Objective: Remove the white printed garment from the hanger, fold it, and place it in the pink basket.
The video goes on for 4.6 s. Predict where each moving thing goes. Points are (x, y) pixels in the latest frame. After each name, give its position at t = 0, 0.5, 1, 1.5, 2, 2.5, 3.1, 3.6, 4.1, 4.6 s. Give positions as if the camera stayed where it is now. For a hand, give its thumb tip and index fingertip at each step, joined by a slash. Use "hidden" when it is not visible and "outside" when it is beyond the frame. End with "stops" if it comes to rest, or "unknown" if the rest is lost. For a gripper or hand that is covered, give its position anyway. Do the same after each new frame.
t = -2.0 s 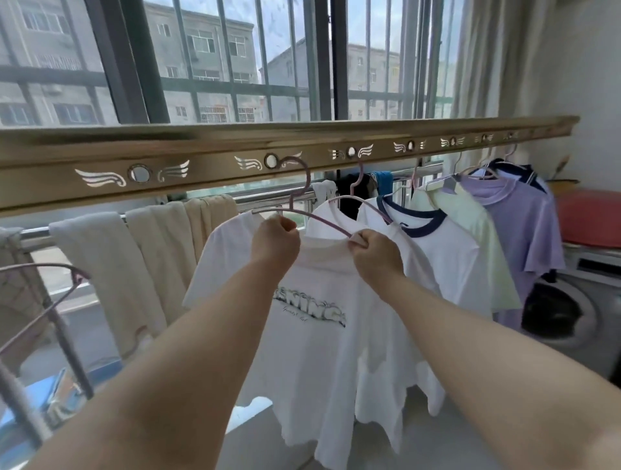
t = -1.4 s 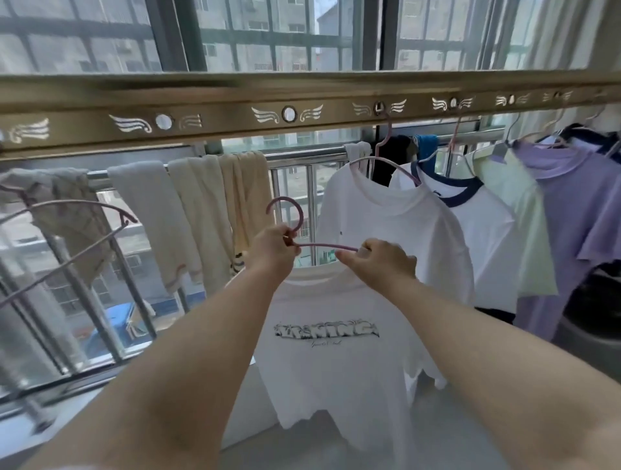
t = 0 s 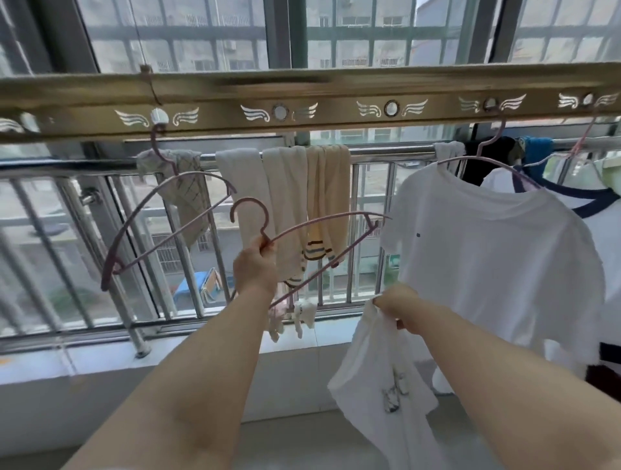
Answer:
white T-shirt with printed lettering: (386, 388) (305, 369) (282, 381) (360, 406) (477, 429) (567, 461) outside outside outside outside
mauve clothes hanger: (274, 244) (200, 245) (174, 287) (224, 317) (224, 317) hidden hidden hidden hidden hidden
left hand: (268, 242)/(272, 242) (189, 246)/(197, 242) (170, 289)/(156, 282) (315, 381)/(308, 385) (406, 297)/(403, 303) (559, 326)/(516, 315) outside/(608, 335) outside outside outside
right hand: (376, 303)/(377, 306) (324, 298)/(319, 304) (294, 291)/(290, 293) (381, 281)/(376, 290) outside outside outside outside outside outside

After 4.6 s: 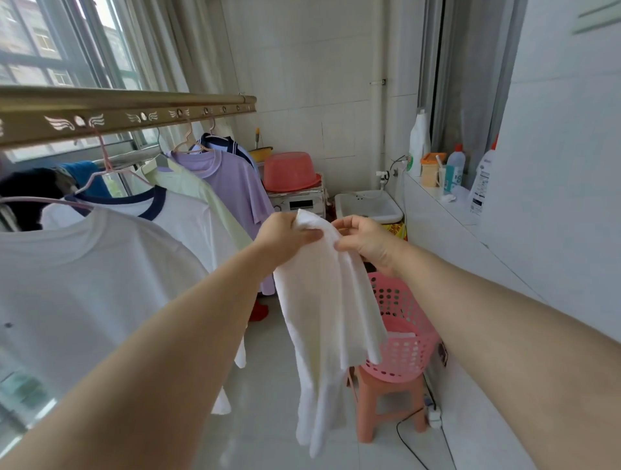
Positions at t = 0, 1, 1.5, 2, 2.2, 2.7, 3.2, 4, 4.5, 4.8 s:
white T-shirt with printed lettering: (325, 315) (342, 271) (377, 220) (393, 219) (394, 276) (401, 347) (385, 334) (399, 314) (395, 319) (397, 298)
left hand: (322, 230)/(308, 231) (303, 217)/(283, 212) (338, 152)/(338, 150) (362, 205)/(362, 205) (369, 277)/(366, 274) (369, 374)/(373, 370) (362, 340)/(365, 338) (382, 305)/(373, 322) (383, 333)/(379, 328) (377, 292)/(373, 296)
right hand: (334, 249)/(328, 231) (369, 244)/(378, 226) (430, 178)/(422, 181) (450, 215)/(439, 214) (457, 280)/(449, 279) (451, 354)/(445, 353) (422, 354)/(416, 337) (413, 301)/(413, 315) (405, 320)/(408, 315) (416, 294)/(420, 292)

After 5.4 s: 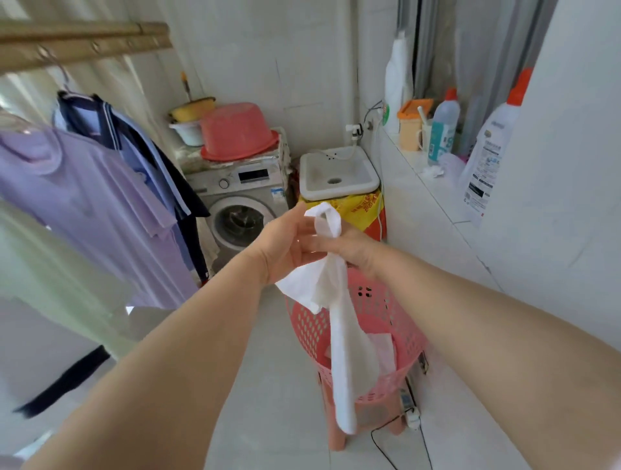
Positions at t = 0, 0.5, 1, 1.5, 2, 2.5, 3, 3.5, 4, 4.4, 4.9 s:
white T-shirt with printed lettering: (332, 296) (299, 279) (219, 245) (170, 263) (200, 268) (179, 231) (216, 275) (250, 284) (313, 280) (339, 287) (354, 302)
left hand: (309, 207)/(329, 223) (290, 205)/(271, 211) (198, 155)/(178, 171) (86, 181)/(81, 196) (209, 245)/(206, 241) (105, 232)/(154, 243) (186, 268)/(201, 265) (204, 260)/(213, 266) (278, 273)/(279, 263) (305, 274)/(304, 271) (318, 285)/(317, 286)
right hand: (295, 234)/(297, 226) (289, 226)/(281, 209) (281, 263)/(282, 256) (273, 253)/(279, 264) (234, 194)/(224, 217) (220, 217)/(200, 202) (251, 255)/(251, 245) (278, 273)/(288, 275) (348, 287)/(348, 271) (375, 294)/(382, 281) (388, 304)/(392, 307)

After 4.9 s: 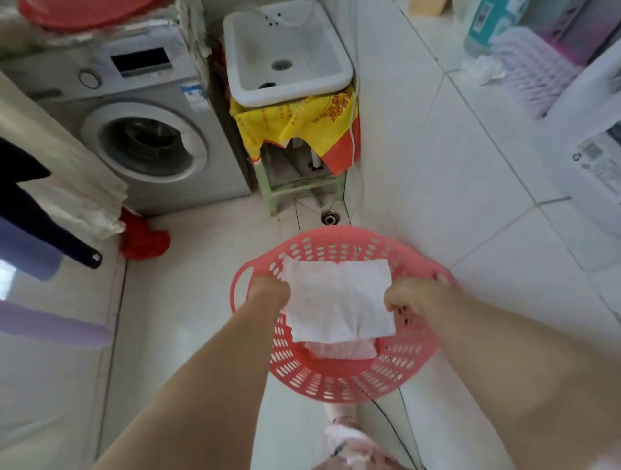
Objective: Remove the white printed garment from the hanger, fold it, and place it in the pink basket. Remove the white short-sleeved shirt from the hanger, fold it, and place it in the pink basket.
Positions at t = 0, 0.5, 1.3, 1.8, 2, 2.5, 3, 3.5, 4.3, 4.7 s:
white T-shirt with printed lettering: (338, 298) (334, 323) stops
left hand: (282, 285)/(280, 278) (278, 281)/(280, 279) outside outside outside unknown
right hand: (389, 306)/(391, 301) (362, 295)/(360, 288) outside unknown

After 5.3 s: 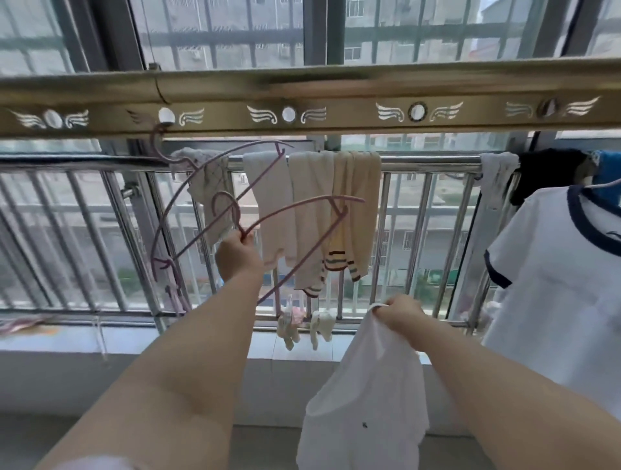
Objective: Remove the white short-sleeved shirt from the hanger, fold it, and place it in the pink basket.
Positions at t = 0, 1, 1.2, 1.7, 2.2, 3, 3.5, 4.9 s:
white T-shirt with small dark logo: (367, 402) (391, 381) (443, 401) (566, 468) outside outside outside outside
mauve clothes hanger: (252, 233) (211, 325) (222, 326) hidden hidden hidden hidden hidden
left hand: (245, 233)/(246, 237) (291, 346)/(268, 359) (393, 343)/(384, 353) (499, 343)/(497, 351) outside/(596, 330) outside outside outside
right hand: (378, 308)/(381, 320) (426, 291)/(419, 293) (488, 303)/(480, 308) outside outside outside outside unknown

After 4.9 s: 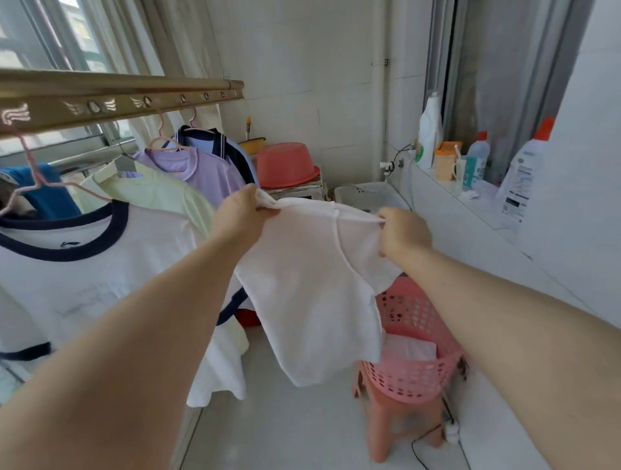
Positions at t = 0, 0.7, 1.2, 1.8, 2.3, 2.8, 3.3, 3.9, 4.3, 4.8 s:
white T-shirt with small dark logo: (310, 286) (420, 224) (415, 367) (399, 386) (388, 352) (422, 353) (430, 364) (422, 352) (415, 298) (419, 293)
left hand: (274, 203)/(265, 203) (378, 161)/(379, 162) (385, 383)/(385, 373) (388, 433)/(390, 423) (381, 352)/(389, 350) (406, 329)/(387, 333) (403, 359)/(408, 359) (410, 350)/(400, 352) (410, 276)/(404, 285) (415, 240)/(395, 209)
right hand: (394, 229)/(380, 225) (479, 185)/(470, 179) (497, 370)/(486, 365) (442, 408)/(417, 411) (407, 375)/(405, 363) (446, 356)/(434, 347) (458, 366)/(466, 356) (424, 367)/(420, 344) (422, 295)/(427, 269) (418, 244)/(412, 232)

